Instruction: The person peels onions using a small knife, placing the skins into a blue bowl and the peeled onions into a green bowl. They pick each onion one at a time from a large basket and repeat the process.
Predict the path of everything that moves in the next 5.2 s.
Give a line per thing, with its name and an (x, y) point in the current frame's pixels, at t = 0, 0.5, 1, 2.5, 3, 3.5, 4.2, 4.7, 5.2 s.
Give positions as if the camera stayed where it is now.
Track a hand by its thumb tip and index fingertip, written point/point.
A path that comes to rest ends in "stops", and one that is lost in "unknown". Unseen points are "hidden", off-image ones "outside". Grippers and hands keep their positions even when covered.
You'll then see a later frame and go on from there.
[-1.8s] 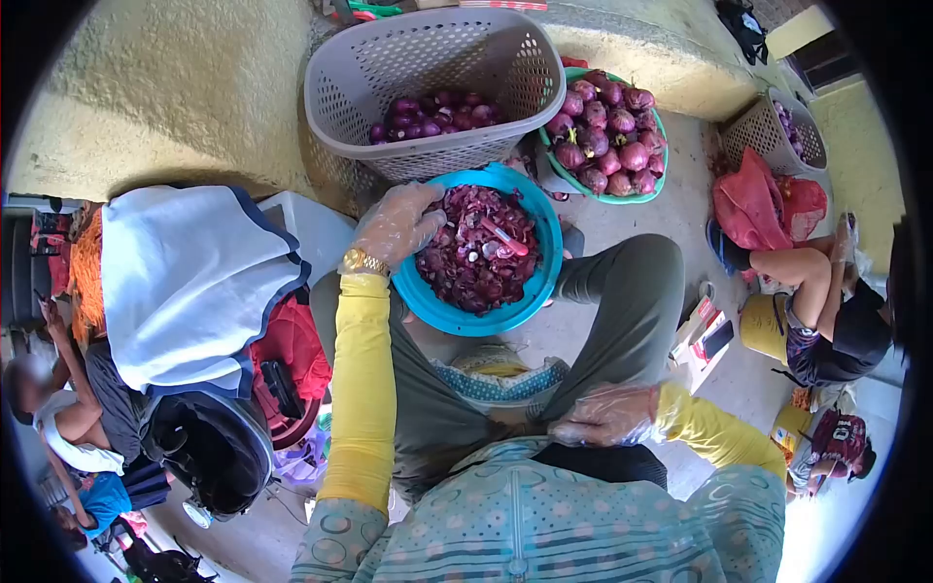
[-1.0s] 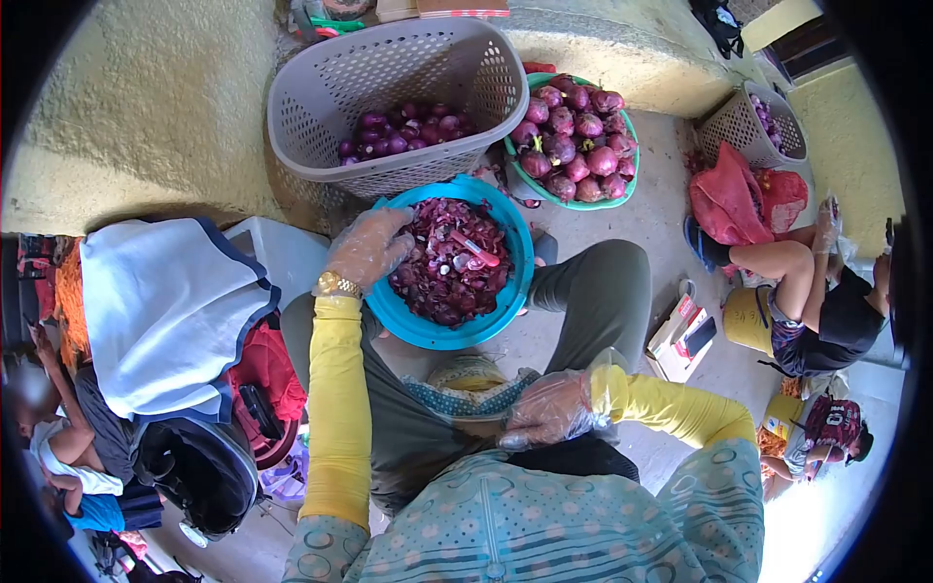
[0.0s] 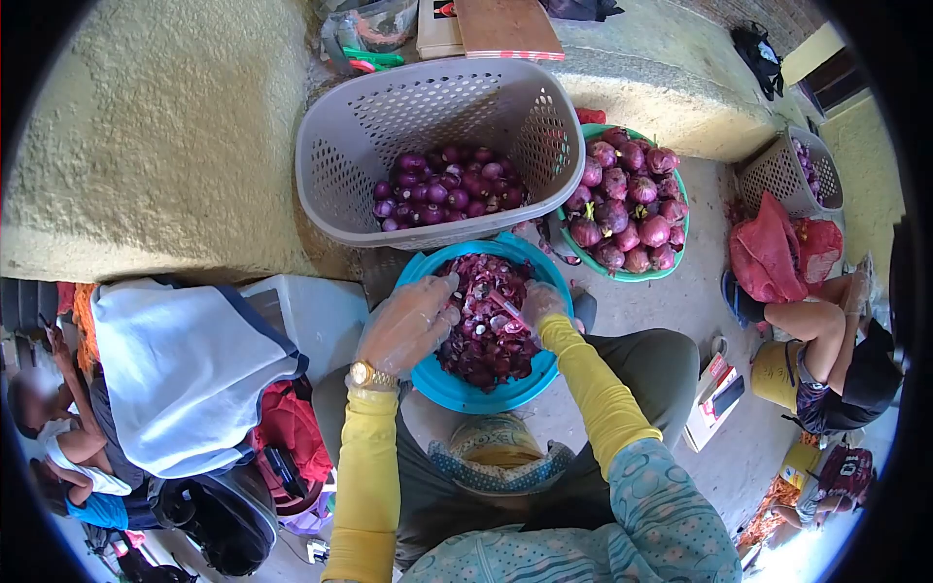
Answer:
pink utility knife: (509, 309) (505, 318) (531, 308) (636, 203) (625, 205) (547, 329) (530, 315) (519, 321) (493, 330)
red onion with a sprout: (612, 216) (612, 216) (612, 216) (612, 216) (612, 213) (506, 335) (422, 298) (444, 294) (456, 308)
left hand: (455, 315)/(454, 280) (454, 319)/(452, 284) (447, 316)/(445, 284) (471, 369)/(475, 343) (474, 366)/(480, 338) (533, 374)/(512, 283) (445, 297)/(432, 258) (407, 289)/(440, 250) (409, 279)/(462, 267)
right hand: (527, 297)/(531, 289) (499, 320)/(514, 303) (531, 314)/(531, 305) (611, 223)/(637, 201) (601, 226)/(622, 197) (532, 344)/(514, 328) (542, 281)/(501, 295) (534, 335)/(499, 297) (500, 351)/(494, 283)

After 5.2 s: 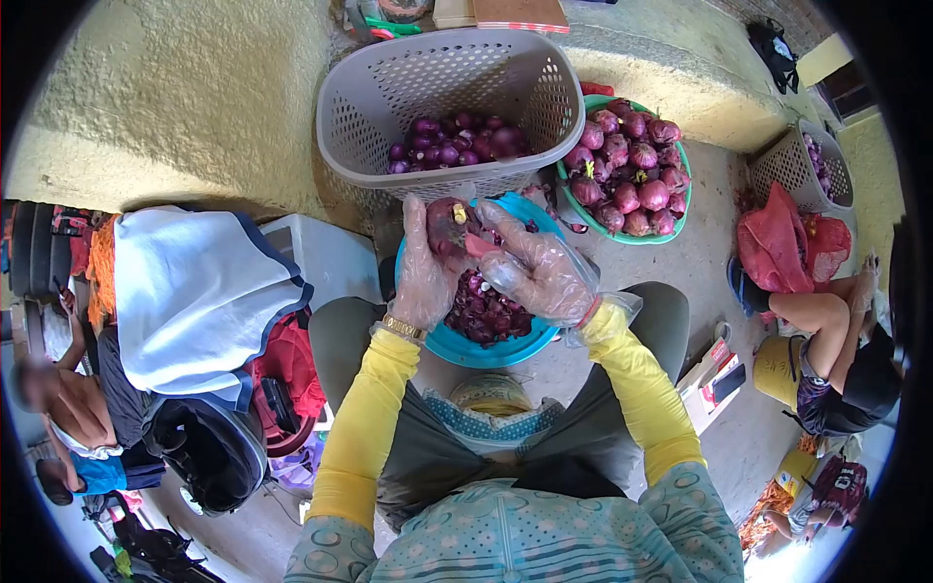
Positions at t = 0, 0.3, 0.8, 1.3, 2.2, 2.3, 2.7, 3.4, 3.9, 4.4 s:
pink utility knife: (483, 248) (493, 232) (484, 251) (481, 262) (486, 263) (490, 261) (490, 271) (492, 251) (494, 240) (500, 260)
red onion with a sprout: (450, 227) (458, 216) (455, 222) (456, 230) (459, 237) (459, 240) (459, 261) (460, 239) (463, 224) (467, 242)
left hand: (409, 200)/(460, 196) (427, 199)/(472, 185) (415, 201)/(455, 184) (422, 200)/(462, 197) (430, 210)/(461, 200) (433, 210)/(463, 204) (462, 229)/(475, 222) (485, 258)/(456, 195) (424, 203)/(466, 192) (449, 222)/(480, 210)
right hand: (488, 267)/(487, 209) (494, 255)/(492, 202) (487, 269)/(486, 196) (480, 282)/(479, 204) (479, 274)/(472, 210) (484, 273)/(472, 216) (487, 283)/(463, 238) (489, 264)/(470, 217) (488, 249)/(479, 198) (493, 271)/(474, 216)

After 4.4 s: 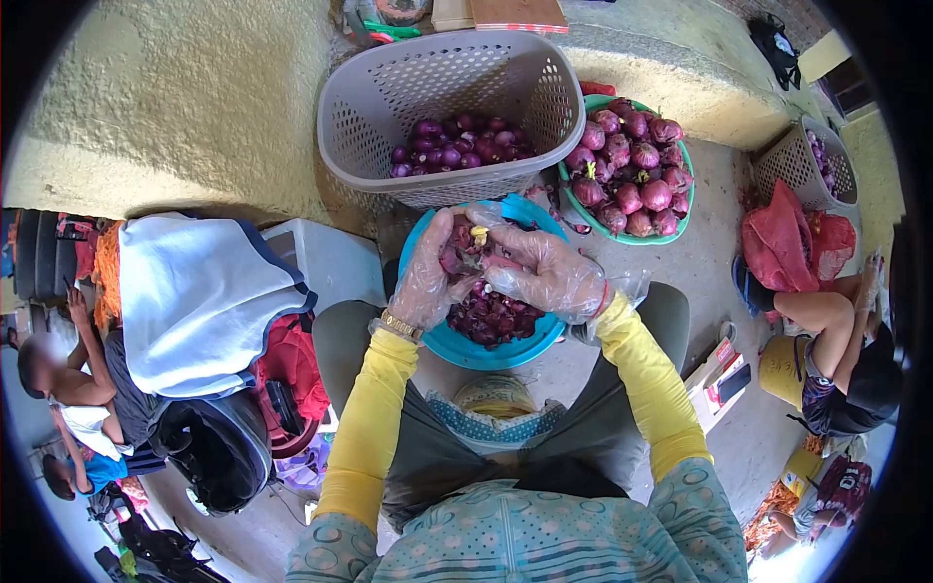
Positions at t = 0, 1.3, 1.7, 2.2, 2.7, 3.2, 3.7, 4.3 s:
pink utility knife: (499, 264) (504, 236) (498, 246) (502, 239) stops
red onion with a sprout: (465, 246) (473, 230) (463, 237) (472, 230) (455, 223) (459, 221) (467, 227) (474, 236)
left hand: (447, 227)/(479, 213) (441, 221)/(491, 205) (428, 212)/(469, 208) (445, 209)/(477, 195) (478, 240)/(448, 188) (490, 239)/(445, 185) (493, 238)/(453, 197) (493, 247)/(462, 206)
right hand: (491, 275)/(473, 220) (495, 251)/(478, 206) (490, 256)/(474, 213) (493, 248)/(487, 196) (502, 247)/(498, 234) (509, 249)/(506, 223) (501, 245)/(506, 231) (498, 263)/(506, 251)

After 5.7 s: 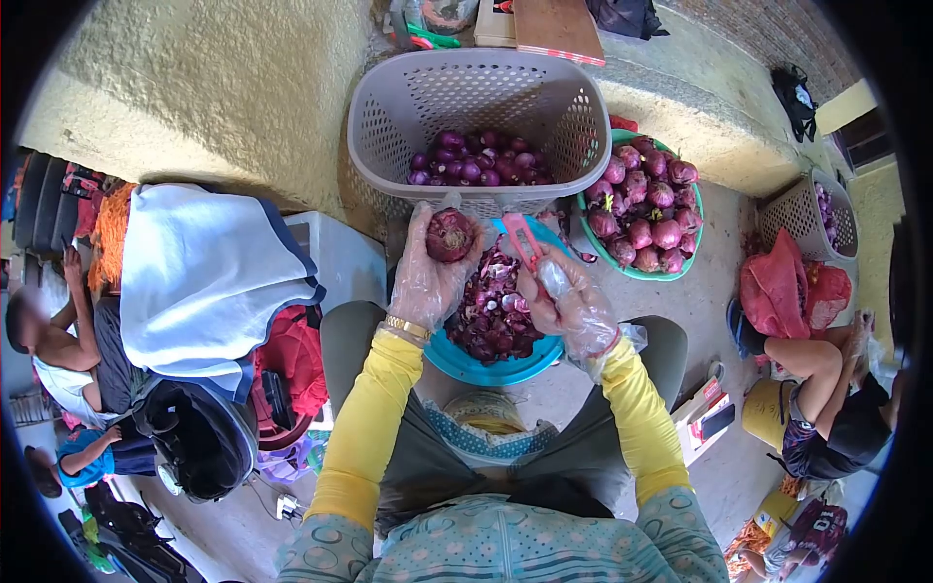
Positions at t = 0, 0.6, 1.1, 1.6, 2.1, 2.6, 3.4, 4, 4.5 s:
pink utility knife: (529, 252) (527, 257) (518, 246) (518, 250) (511, 255) (511, 263) (504, 258) (508, 261) (495, 263)
red onion with a sprout: (449, 235) (460, 237) (474, 248) (485, 256) (476, 255) (477, 266) (473, 264) (476, 266) (462, 263)
left hand: (418, 206)/(451, 210) (429, 208)/(464, 209) (451, 214)/(484, 215) (464, 222)/(500, 223) (450, 225)/(482, 219) (462, 224)/(487, 231) (462, 225)/(478, 234) (465, 224)/(487, 233) (427, 226)/(461, 235)
right hand: (544, 265)/(518, 248) (536, 263)/(516, 241) (489, 278)/(525, 249) (481, 289)/(523, 253) (480, 281)/(515, 258) (481, 300)/(505, 258) (476, 285)/(512, 261) (483, 307)/(511, 262) (472, 284)/(498, 274)

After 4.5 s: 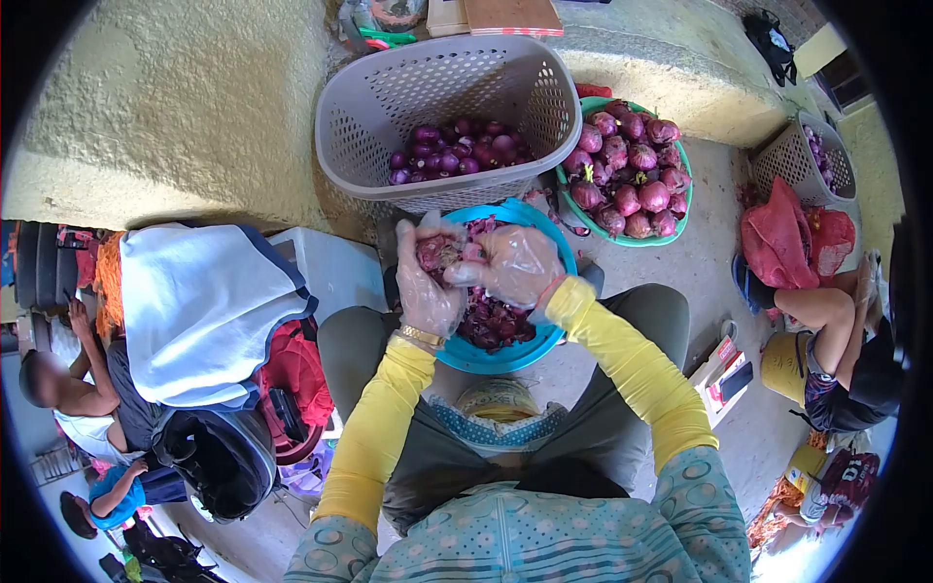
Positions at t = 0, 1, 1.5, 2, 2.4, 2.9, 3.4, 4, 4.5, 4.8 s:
left hand: (398, 225)/(433, 229) (422, 212)/(458, 226) (374, 239)/(424, 231) (398, 228)/(443, 231) (380, 227)/(434, 220) (394, 233)/(433, 233) (417, 211)/(468, 220) (398, 220)/(437, 222) (394, 228)/(437, 223) (382, 232)/(425, 220)
right hand: (450, 277)/(478, 263) (467, 291)/(495, 247) (446, 282)/(480, 267) (449, 287)/(489, 261) (451, 274)/(482, 266) (447, 280)/(481, 263) (462, 286)/(489, 247) (451, 271)/(478, 266) (447, 277)/(479, 262) (448, 264)/(468, 268)

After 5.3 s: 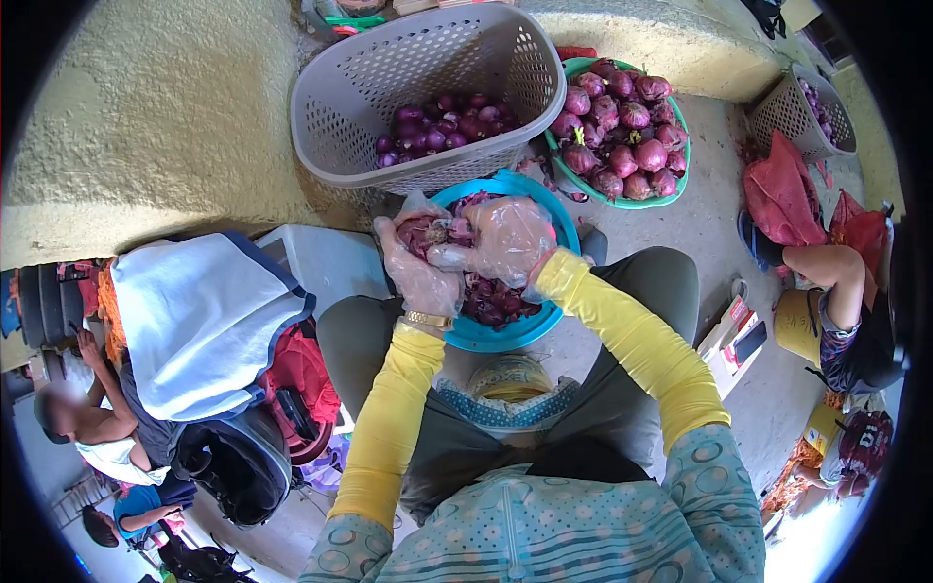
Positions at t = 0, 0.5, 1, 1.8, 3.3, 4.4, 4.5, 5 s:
pink utility knife: (459, 230) (462, 230) (489, 207) (494, 188) (476, 219) (487, 263) (481, 262) (479, 224)
red onion with a sprout: (423, 238) (425, 229) (427, 223) (443, 220) (435, 220) (421, 225) (421, 224) (435, 225)
left hand: (381, 216)/(419, 214) (373, 217)/(425, 203) (386, 201)/(416, 193) (426, 208)/(440, 194) (414, 197)/(431, 181) (403, 201)/(421, 192) (393, 198)/(417, 189) (409, 198)/(425, 193)
right hand: (439, 264)/(474, 233) (434, 248)/(467, 242) (471, 237)/(488, 209) (469, 192)/(473, 208) (449, 250)/(477, 221) (476, 308)/(499, 276) (471, 306)/(496, 271) (450, 251)/(482, 222)

